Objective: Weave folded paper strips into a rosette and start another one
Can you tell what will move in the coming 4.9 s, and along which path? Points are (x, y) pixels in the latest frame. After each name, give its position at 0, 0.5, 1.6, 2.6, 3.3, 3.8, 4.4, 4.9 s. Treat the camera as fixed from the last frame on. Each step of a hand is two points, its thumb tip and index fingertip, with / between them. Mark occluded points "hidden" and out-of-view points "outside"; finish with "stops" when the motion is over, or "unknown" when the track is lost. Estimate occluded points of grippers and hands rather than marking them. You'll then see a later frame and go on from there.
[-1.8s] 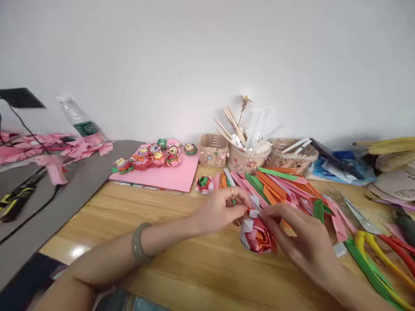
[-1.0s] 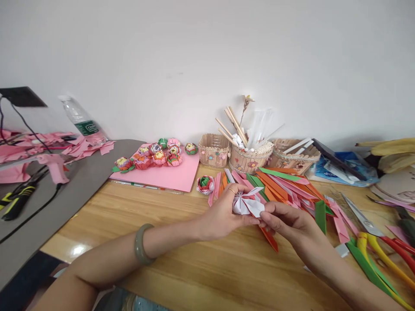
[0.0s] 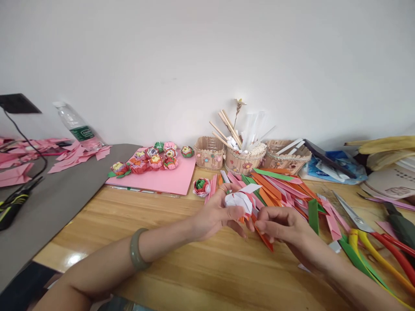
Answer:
white, pink and orange paper rosette: (239, 206) (258, 218) (256, 233) (251, 237) (245, 206) (243, 208) (244, 210) (251, 215)
left hand: (248, 210)/(241, 192) (251, 208)/(257, 211) (255, 219)/(250, 220) (248, 216)/(248, 219) (256, 219)/(253, 194) (257, 225)/(249, 198) (257, 227)/(246, 197) (242, 194)/(261, 212)
right hand: (252, 220)/(262, 235) (265, 206)/(262, 209) (256, 217)/(263, 225) (262, 222)/(256, 224) (264, 207)/(260, 211) (257, 210)/(262, 223) (256, 210)/(263, 224) (247, 235)/(245, 191)

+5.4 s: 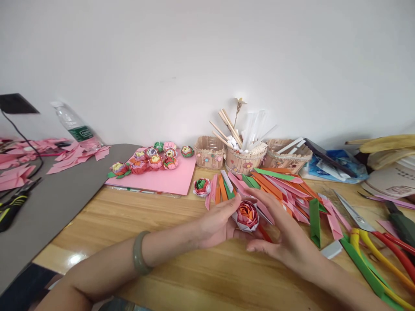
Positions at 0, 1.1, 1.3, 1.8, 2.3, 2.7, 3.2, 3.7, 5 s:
white, pink and orange paper rosette: (246, 216) (257, 221) (260, 222) (257, 223) (249, 208) (251, 201) (251, 208) (250, 201) (248, 207)
left hand: (243, 195)/(262, 210) (263, 223)/(268, 210) (263, 228)/(278, 219) (272, 246)/(271, 225) (259, 219)/(252, 199) (243, 191)/(247, 180) (248, 203)/(253, 196) (250, 208)/(246, 183) (254, 221)/(252, 196)
right hand: (243, 244)/(247, 190) (252, 243)/(246, 204) (255, 238)/(249, 213) (270, 220)/(254, 204) (273, 207)/(272, 210) (262, 213)/(256, 199) (258, 213)/(252, 200) (268, 211)/(264, 212) (255, 215)/(257, 226)

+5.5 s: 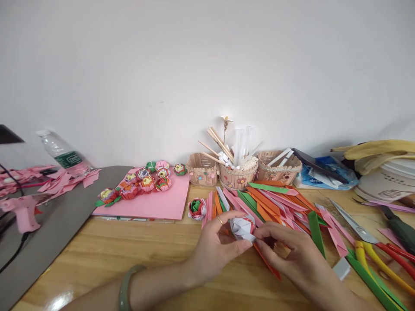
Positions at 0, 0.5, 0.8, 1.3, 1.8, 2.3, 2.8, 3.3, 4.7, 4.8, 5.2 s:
left hand: (252, 245)/(245, 217) (251, 244)/(243, 215) (256, 253)/(248, 221) (255, 251)/(250, 222) (256, 249)/(251, 220) (252, 244)/(249, 214) (251, 245)/(251, 217) (249, 241)/(250, 219) (247, 235)/(234, 217) (247, 236)/(235, 217) (251, 247)/(238, 215)
right hand: (256, 240)/(254, 247) (251, 239)/(248, 245) (251, 244)/(259, 256) (251, 245)/(260, 257) (249, 245)/(256, 259) (253, 243)/(260, 255) (248, 243)/(258, 254) (250, 247)/(264, 257) (266, 244)/(251, 225) (265, 249)/(248, 231) (266, 244)/(256, 240)

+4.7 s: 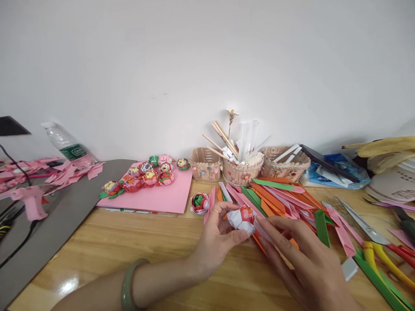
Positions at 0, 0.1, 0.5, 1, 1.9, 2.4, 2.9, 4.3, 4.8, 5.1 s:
white, pink and orange paper rosette: (242, 221) (242, 221) (245, 223) (248, 225) (247, 227) (251, 231) (250, 231) stops
left hand: (251, 231)/(238, 212) (251, 232)/(238, 213) (255, 244)/(242, 210) (251, 243)/(256, 215) (249, 242)/(256, 217) (254, 247)/(264, 221) (251, 246)/(265, 222) (250, 238)/(260, 219) (250, 236)/(254, 219) (250, 239)/(254, 223)
right hand: (270, 240)/(255, 221) (270, 245)/(252, 227) (271, 241)/(261, 236) (258, 235)/(253, 238) (259, 235)/(252, 243) (254, 242)/(262, 254) (253, 247)/(263, 255) (251, 242)/(262, 252) (251, 240)/(254, 242) (258, 236)/(252, 240)

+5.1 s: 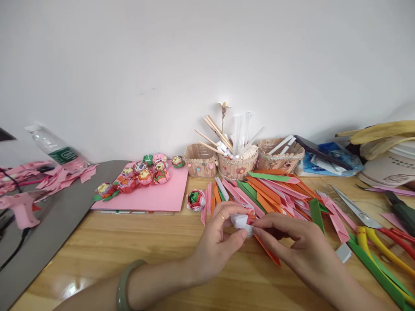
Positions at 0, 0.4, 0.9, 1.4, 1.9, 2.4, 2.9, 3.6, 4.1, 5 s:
white, pink and orange paper rosette: (244, 222) (238, 213) (240, 213) (247, 220) (243, 216) (247, 222) stops
left hand: (246, 233)/(250, 216) (239, 221)/(239, 203) (237, 217)/(234, 198) (241, 221)/(243, 202) (243, 227)/(245, 206) (247, 236)/(252, 215) (248, 236)/(252, 217) (249, 242)/(252, 219) (249, 241)/(253, 218) (249, 235)/(250, 215)
right hand: (254, 228)/(248, 233) (263, 245)/(244, 230) (276, 227)/(259, 220) (264, 225)/(251, 225) (256, 225)/(251, 224) (250, 235)/(253, 242) (254, 230)/(253, 240) (252, 237)/(257, 245) (255, 230)/(253, 241) (250, 229)/(252, 239)

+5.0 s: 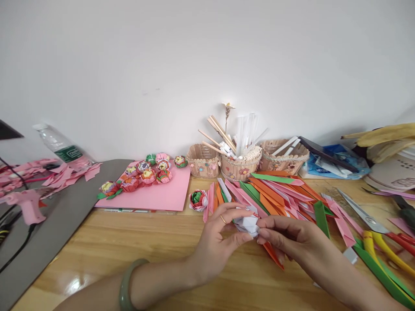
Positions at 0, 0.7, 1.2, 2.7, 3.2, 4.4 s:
white, pink and orange paper rosette: (248, 224) (251, 227) (251, 227) (241, 212) (243, 214) (248, 223)
left hand: (253, 237)/(253, 216) (258, 246)/(262, 222) (257, 243)/(262, 222) (241, 219)/(236, 202) (242, 221)/(238, 199) (253, 239)/(259, 220)
right hand: (254, 231)/(255, 241) (253, 246)/(265, 250) (251, 244)/(264, 249) (265, 244)/(245, 225) (266, 229)/(254, 227) (256, 234)/(256, 243)

